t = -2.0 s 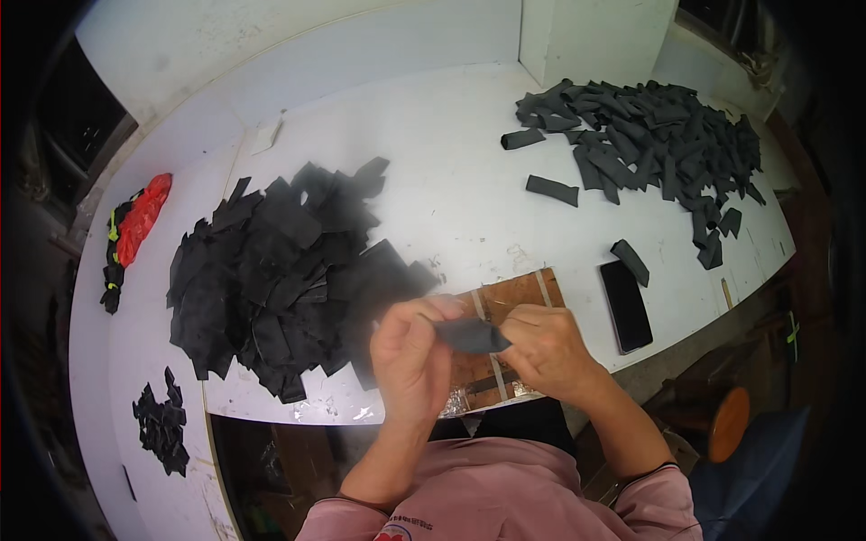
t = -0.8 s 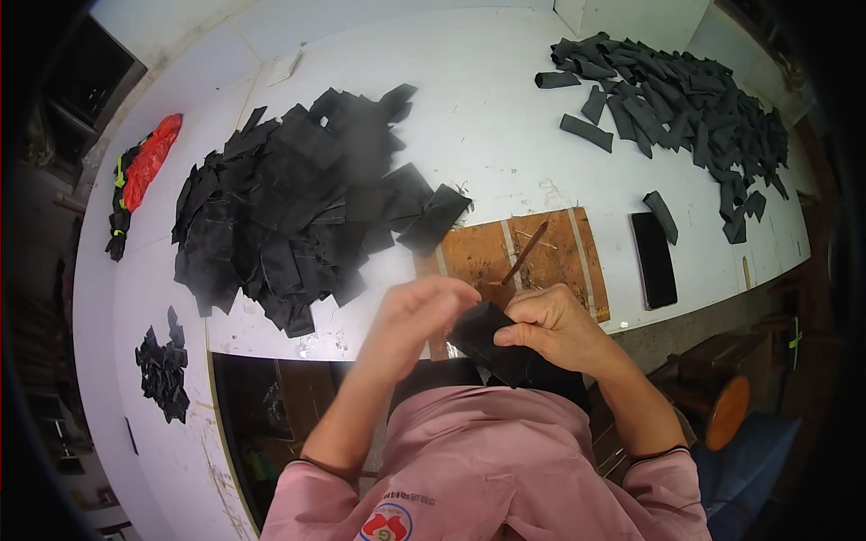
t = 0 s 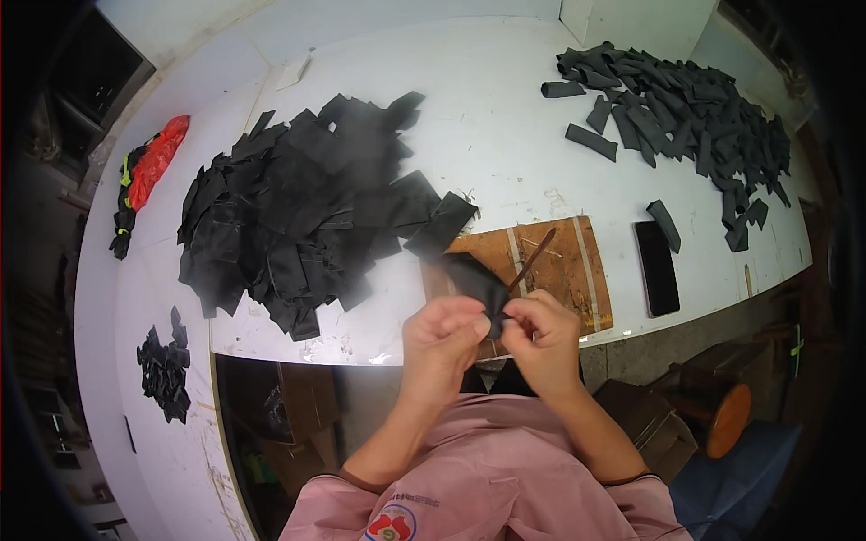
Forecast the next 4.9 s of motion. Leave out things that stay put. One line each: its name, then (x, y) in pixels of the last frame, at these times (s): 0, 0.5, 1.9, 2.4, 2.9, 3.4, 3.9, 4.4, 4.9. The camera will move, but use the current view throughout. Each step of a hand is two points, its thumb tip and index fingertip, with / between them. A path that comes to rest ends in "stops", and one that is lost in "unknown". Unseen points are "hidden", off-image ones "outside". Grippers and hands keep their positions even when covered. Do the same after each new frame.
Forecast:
dark grey fabric sleeve: (479, 287) (510, 313) (531, 264) (513, 255) (541, 262) (664, 62) hidden hidden hidden
dark grey fabric sleeve: (441, 226) (441, 226) hidden hidden hidden (444, 218) (463, 255) (502, 316) (512, 336)
left hand: (484, 327)/(474, 306) (495, 335)/(500, 302) (519, 251)/(522, 216) (536, 264)/(536, 233) (535, 251)/(541, 231) (433, 206)/(413, 187) (453, 270)/(447, 264) (475, 314)/(474, 296) (487, 318)/(493, 309)
right hand: (510, 317)/(516, 313) (520, 312)/(519, 324) (535, 243)/(533, 254) (526, 280)/(534, 274) (529, 278)/(538, 266) (619, 96)/(587, 128) (496, 327)/(520, 288) (504, 316)/(510, 311) (507, 321)/(509, 313)

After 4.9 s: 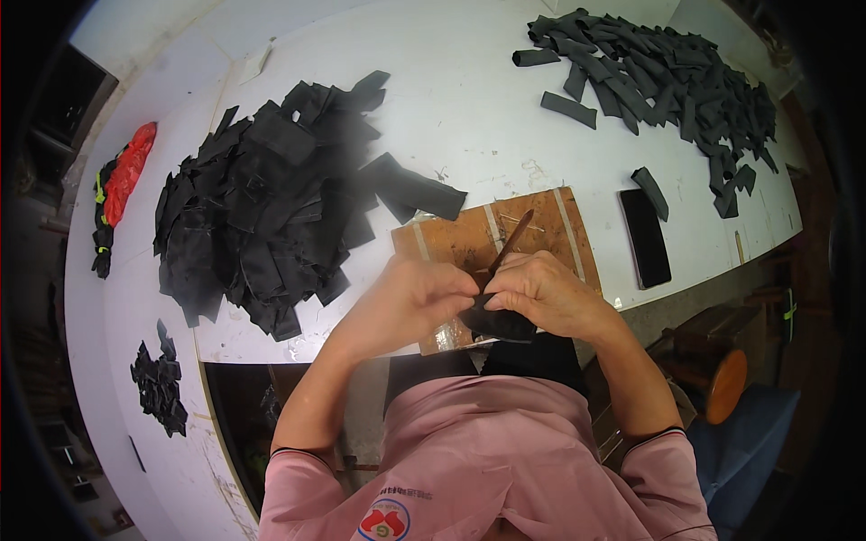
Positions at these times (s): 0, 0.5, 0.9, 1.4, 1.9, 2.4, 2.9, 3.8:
dark grey fabric sleeve: (498, 319) (500, 302) (497, 306) (529, 313) (521, 343) (511, 355) (471, 288) (497, 277)
dark grey fabric sleeve: hidden hidden hidden hidden (413, 288) (387, 235) stops
left hand: (468, 304)/(474, 295) (458, 298)/(462, 269) (465, 305)/(465, 271) (457, 375)/(456, 357) (399, 307)/(388, 290) (471, 334)/(472, 327) (475, 326)/(471, 321) (479, 317)/(479, 298)
right hand: (491, 306)/(492, 297) (502, 283)/(506, 280) (495, 285)/(496, 282) (528, 286)/(526, 289) (518, 323)/(522, 321) (495, 338)/(496, 328) (483, 325)/(484, 311) (501, 317)/(500, 316)

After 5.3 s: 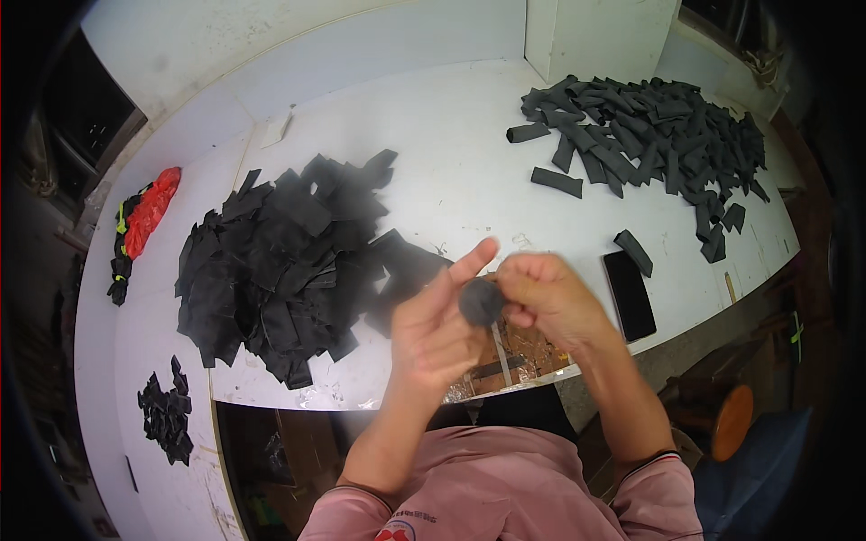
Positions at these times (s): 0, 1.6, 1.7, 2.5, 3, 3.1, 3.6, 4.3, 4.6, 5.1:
dark grey fabric sleeve: (480, 302) (498, 311) (502, 309) (468, 300) hidden hidden hidden hidden hidden hidden
dark grey fabric sleeve: (419, 265) (419, 265) (419, 265) (419, 265) (425, 234) (395, 222) (435, 358) (476, 349) (469, 359) (465, 346)
left hand: (446, 275)/(490, 246) (484, 301)/(499, 287) (485, 299)/(500, 286) (431, 275)/(432, 263) (408, 248)/(404, 246) (394, 251)/(388, 246) (412, 353)/(415, 353) (469, 366)/(461, 363) (461, 365)/(457, 363) (455, 357)/(447, 347)
right hand: (497, 273)/(503, 298) (495, 325)/(488, 315) (495, 325)/(489, 316) (480, 323)/(506, 315) (489, 359)/(488, 354) (471, 375)/(472, 370) (457, 365)/(460, 361) (477, 364)/(488, 354) (464, 379)/(480, 364) (484, 361)/(479, 347)

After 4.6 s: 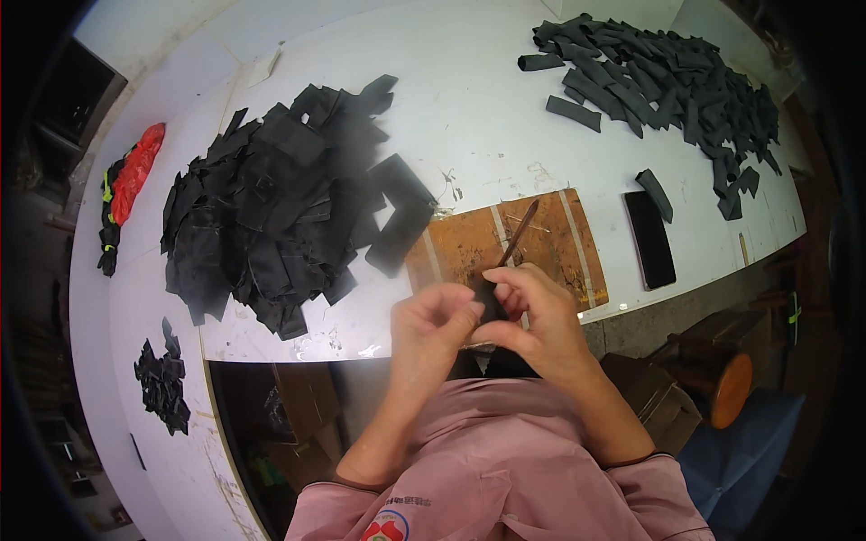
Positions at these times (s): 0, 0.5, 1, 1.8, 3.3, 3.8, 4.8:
dark grey fabric sleeve: (486, 298) (468, 287) (462, 280) (553, 278) (569, 204) (570, 201) hidden
left hand: (478, 305)/(474, 303) (469, 296)/(460, 285) (465, 294)/(461, 270) (506, 281)/(491, 245) (558, 252)/(551, 246) (522, 227)/(525, 208) (400, 235)/(391, 230)
right hand: (482, 322)/(500, 304) (502, 301)/(497, 284) (497, 292)/(500, 305) (549, 262)/(551, 280) (518, 260)/(513, 244) (507, 262)/(517, 249) (529, 268)/(523, 282)

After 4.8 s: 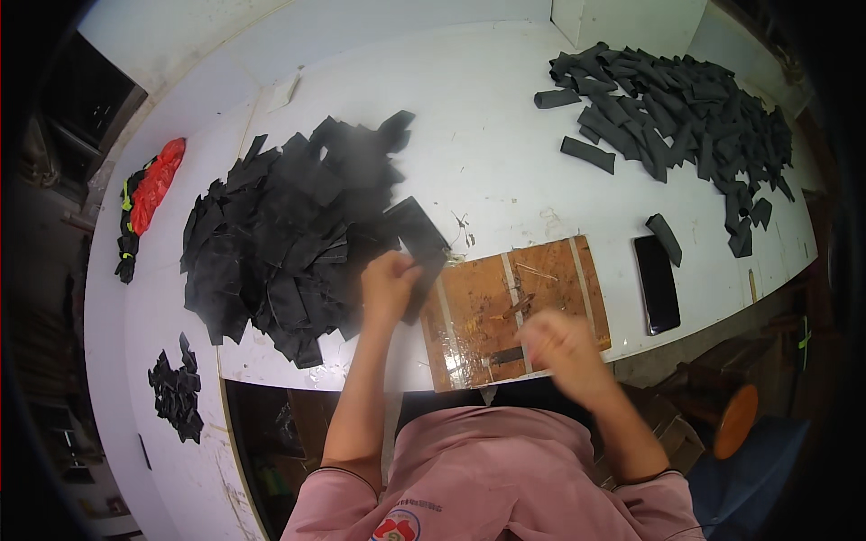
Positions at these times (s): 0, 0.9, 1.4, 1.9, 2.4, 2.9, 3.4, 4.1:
dark grey fabric sleeve: (421, 281) (489, 347) (465, 311) (479, 343) (510, 355) (510, 297) (511, 291) (533, 286)
left hand: (416, 273)/(408, 268) (476, 354)/(471, 356) (472, 346)/(465, 335) (467, 339)/(466, 319) (504, 353)/(502, 326) (476, 280)/(514, 252) (486, 298)/(488, 279) (543, 301)/(545, 279)
right hand: (533, 320)/(528, 332) (491, 366)/(499, 350) (495, 349)/(494, 342) (491, 345)/(491, 353) (524, 342)/(532, 345) (532, 276)/(536, 298) (518, 308)/(532, 287) (520, 314)/(522, 308)

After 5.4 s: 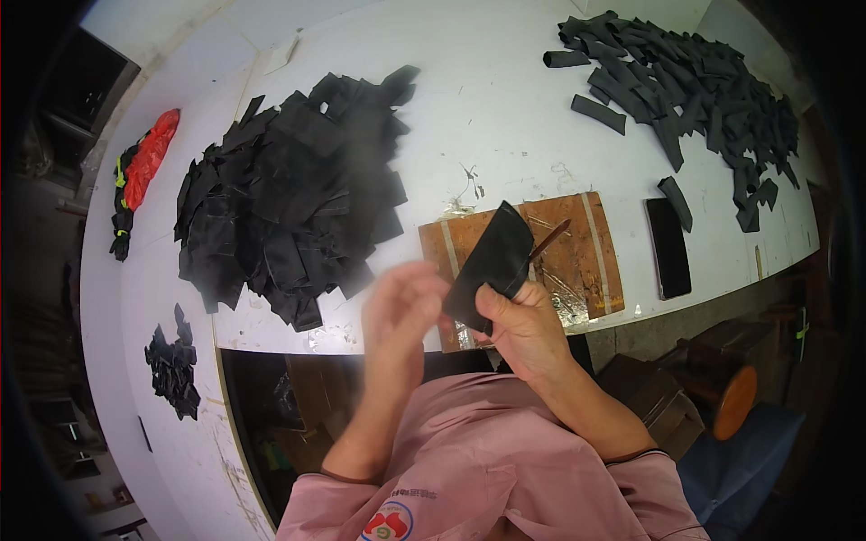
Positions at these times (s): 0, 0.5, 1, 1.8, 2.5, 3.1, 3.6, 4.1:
dark grey fabric sleeve: (491, 265) (494, 270) (498, 279) (494, 302) (514, 314) (498, 289) (525, 319) (506, 195)
left hand: (442, 300)/(439, 272) (463, 314)/(461, 302) (464, 312)/(460, 310) (471, 317)/(469, 295) (466, 349)/(489, 318) (477, 300)/(467, 290) (462, 323)/(535, 260) (480, 183)/(512, 159)
right hand: (481, 291)/(467, 292) (488, 285)/(472, 295) (485, 301)/(487, 306) (491, 308)/(489, 304) (501, 305)/(503, 308) (511, 296)/(514, 307) (558, 273)/(556, 290) (541, 192)/(545, 222)

